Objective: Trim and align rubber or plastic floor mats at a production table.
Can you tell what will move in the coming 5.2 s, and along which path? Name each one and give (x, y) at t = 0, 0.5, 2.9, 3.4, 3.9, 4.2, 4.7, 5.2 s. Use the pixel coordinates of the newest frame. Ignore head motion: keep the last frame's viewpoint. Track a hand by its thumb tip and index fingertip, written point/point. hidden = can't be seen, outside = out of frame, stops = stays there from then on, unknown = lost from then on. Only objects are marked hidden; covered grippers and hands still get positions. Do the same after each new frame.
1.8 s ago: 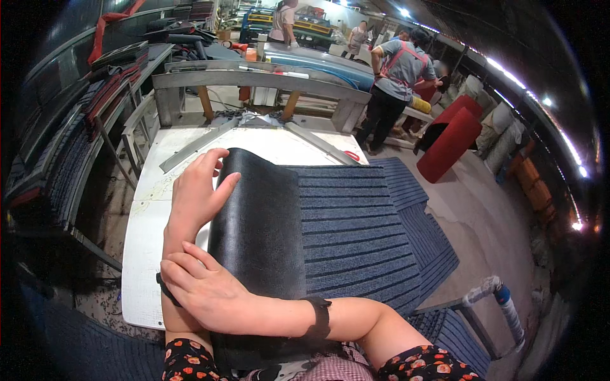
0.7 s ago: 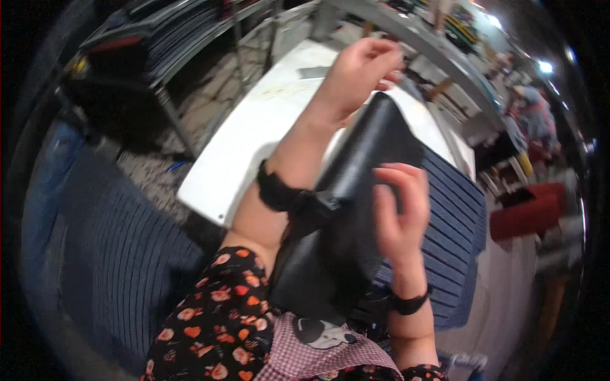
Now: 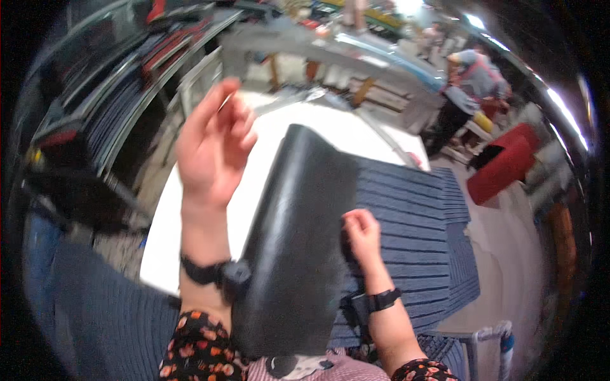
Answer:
blue striped floor mat with black rubber backing: (338, 238) (338, 238) (338, 238) (338, 238) (329, 239) (310, 238) (302, 222) (295, 230)
left hand: (214, 93)/(236, 83) (287, 268)/(326, 194) unknown
right hand: (348, 219)/(347, 218) (340, 221)/(337, 219) (348, 215)/(346, 214) (345, 217)/(343, 215) (350, 213)/(345, 213) (412, 271)/(408, 272) (411, 278)/(408, 278) (408, 274)/(405, 275)

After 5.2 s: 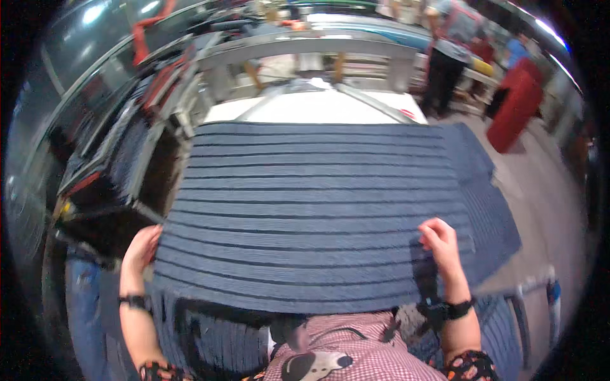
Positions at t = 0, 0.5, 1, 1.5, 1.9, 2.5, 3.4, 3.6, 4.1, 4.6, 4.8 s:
blue striped floor mat with black rubber backing: (315, 210) (297, 214) (311, 214) (328, 213) (322, 200) (329, 210) (323, 190) (321, 191) (376, 214) (345, 199) (349, 199)
left hand: (157, 226)/(165, 231) (178, 185)/(176, 169) (165, 196)/(162, 183) (162, 192)/(159, 175) (89, 139)/(89, 116) (263, 111)/(261, 75) (190, 164)/(189, 169) (193, 153)/(193, 151) (236, 174)/(236, 176) (238, 184)/(225, 179) (238, 184)/(226, 171)
right hand: (424, 226)/(422, 229) (395, 213)/(395, 215) (387, 213)/(386, 214) (453, 206)/(464, 205) (470, 184)/(476, 187) (451, 246)/(455, 253) (447, 231)/(451, 222) (459, 224)/(463, 216) (519, 178)/(509, 167) (412, 213)/(428, 183) (420, 210)/(444, 192)

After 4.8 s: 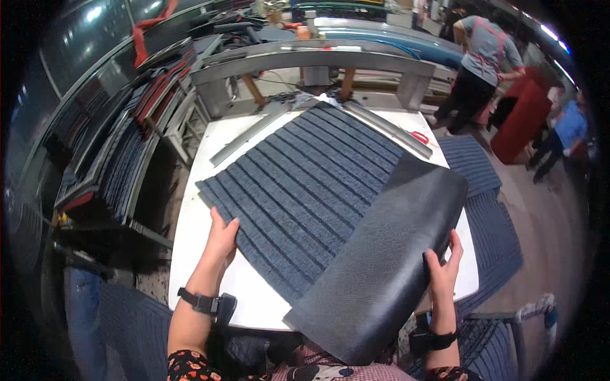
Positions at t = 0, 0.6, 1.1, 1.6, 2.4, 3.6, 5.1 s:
blue striped floor mat with black rubber backing: (353, 229) (344, 214) (338, 213) (340, 211) (338, 212) (338, 208) (338, 216)
left hand: (237, 219)/(225, 202) (232, 203)/(226, 188) (228, 206)/(215, 195) (230, 206)/(214, 194) (228, 204)/(209, 193) (230, 198)/(212, 188) (233, 207)/(210, 194)
right hand: (426, 253)/(452, 232) (431, 217)/(446, 208) (429, 223)/(443, 213) (430, 222)/(445, 212) (428, 223)/(445, 212) (442, 209)/(451, 201) (430, 215)/(444, 209)

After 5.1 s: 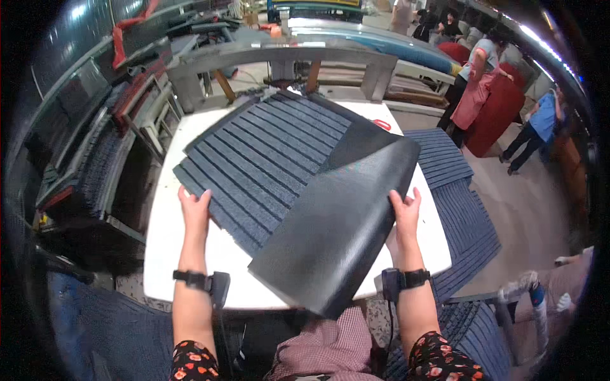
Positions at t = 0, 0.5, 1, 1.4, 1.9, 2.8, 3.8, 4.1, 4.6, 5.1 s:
blue striped floor mat with black rubber backing: (305, 195) (316, 213) (337, 174) (326, 161) (314, 135) (311, 112) (264, 34) (284, 35) (279, 94) (318, 200)
left hand: (207, 192)/(185, 181) (211, 223)/(199, 199) (230, 184)/(210, 154) (203, 157)/(191, 131) (198, 89)/(200, 77) (165, 70)/(171, 67) (110, 60)/(116, 59) (146, 59)/(152, 57) (148, 68)/(152, 59) (231, 243)/(210, 220)
right hand: (396, 192)/(411, 189) (400, 211)/(403, 195) (451, 161)/(446, 149) (444, 144)/(439, 133) (409, 101)/(405, 96) (420, 65)/(415, 73) (369, 26)/(363, 31) outside/(382, 5) (406, 26)/(401, 35) (423, 185)/(418, 171)

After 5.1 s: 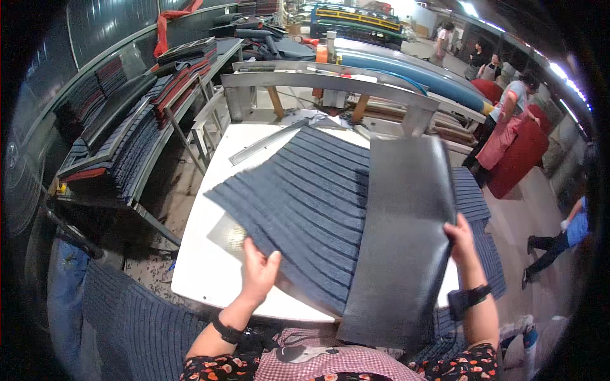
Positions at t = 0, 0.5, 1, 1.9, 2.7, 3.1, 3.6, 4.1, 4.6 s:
blue striped floor mat with black rubber backing: (355, 229) (348, 233) (348, 222) (340, 216) stops
left hand: (271, 256)/(252, 232) (251, 224)/(246, 213) (249, 217)/(240, 207) (247, 201)/(235, 193) (257, 211)/(245, 199) (253, 208)/(242, 200) (253, 208)/(233, 195) stops
right hand: (444, 226)/(441, 213) (421, 257)/(426, 249) (411, 256)/(428, 249) (392, 274)/(415, 262) (394, 278)/(413, 266) (392, 279)/(412, 265) (395, 279)/(413, 265) (390, 289)/(411, 272) (392, 283)/(412, 267)

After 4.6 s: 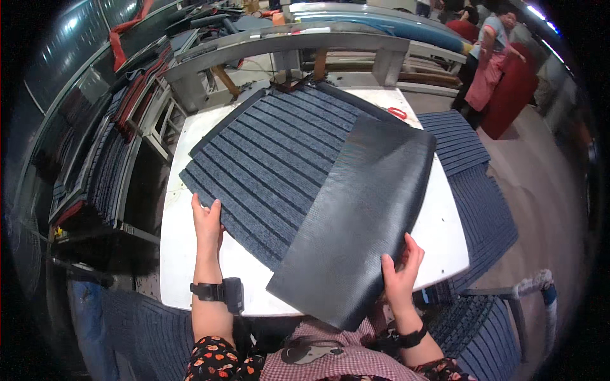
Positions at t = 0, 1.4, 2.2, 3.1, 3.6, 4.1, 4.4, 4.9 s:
blue striped floor mat with black rubber backing: (315, 195) (295, 237) (280, 236) (261, 252) (281, 256) (302, 262) (295, 262) (296, 257)
left hand: (217, 201)/(199, 193) (260, 315)/(286, 310) (255, 313)/(271, 307) (194, 327)/(196, 321) (190, 319)/(197, 314) (184, 328)/(167, 302) (202, 319)/(188, 297) (199, 321)/(190, 300)
right hand: (387, 258)/(409, 235) (361, 326)/(366, 314) (396, 274)/(395, 270) (422, 228)/(427, 215) (409, 238)/(405, 221) (409, 232)/(414, 215) (421, 236)/(425, 221) (408, 251)/(421, 225)

